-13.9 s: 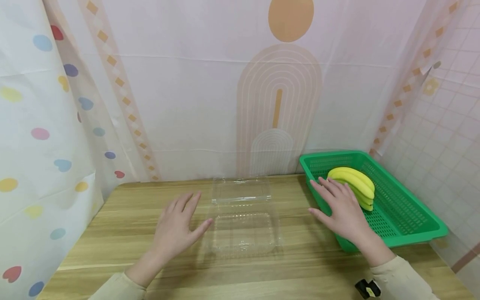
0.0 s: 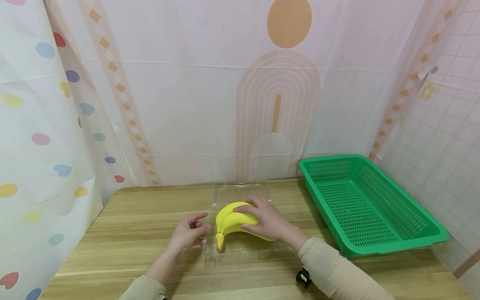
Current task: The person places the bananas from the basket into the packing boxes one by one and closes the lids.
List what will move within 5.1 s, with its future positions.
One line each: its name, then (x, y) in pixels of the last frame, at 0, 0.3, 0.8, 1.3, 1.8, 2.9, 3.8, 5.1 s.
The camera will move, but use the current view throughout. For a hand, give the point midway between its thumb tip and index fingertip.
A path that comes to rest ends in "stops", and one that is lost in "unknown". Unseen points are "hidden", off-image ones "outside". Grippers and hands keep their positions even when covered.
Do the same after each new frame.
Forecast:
left hand: (198, 220) (198, 220) (198, 219) (198, 219) (198, 219) (194, 215) (190, 197) (198, 187)
right hand: (227, 218) (226, 221) (223, 224) (225, 223) (234, 216) (261, 196) (271, 187) (263, 185)

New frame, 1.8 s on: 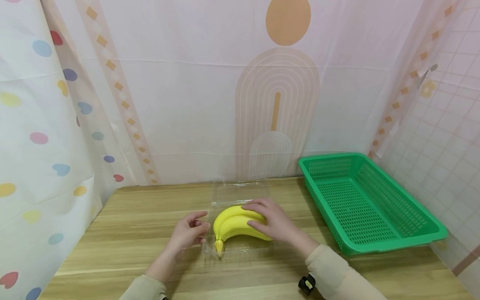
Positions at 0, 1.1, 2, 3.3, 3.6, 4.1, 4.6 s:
clear plastic clamshell box: (243, 225) (243, 225) (243, 225) (244, 225) (243, 220) (243, 212) (243, 211)
left hand: (198, 218) (194, 214) (189, 196) (198, 186) stops
right hand: (234, 214) (260, 195) (270, 185) (263, 184) (261, 182) (261, 178) (262, 176)

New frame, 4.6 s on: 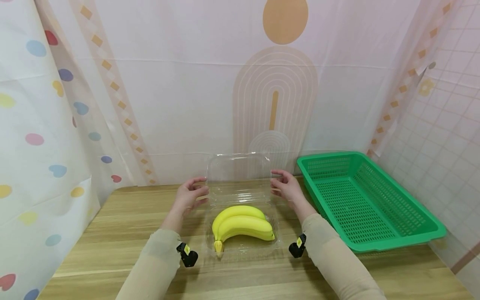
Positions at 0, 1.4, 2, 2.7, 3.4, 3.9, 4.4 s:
clear plastic clamshell box: (241, 211) (242, 214) (241, 218) (241, 223) (242, 225) stops
left hand: (197, 184) (195, 190) (194, 198) (193, 206) (194, 215) stops
right hand: (260, 176) (263, 185) (264, 193) (266, 202) (266, 211) stops

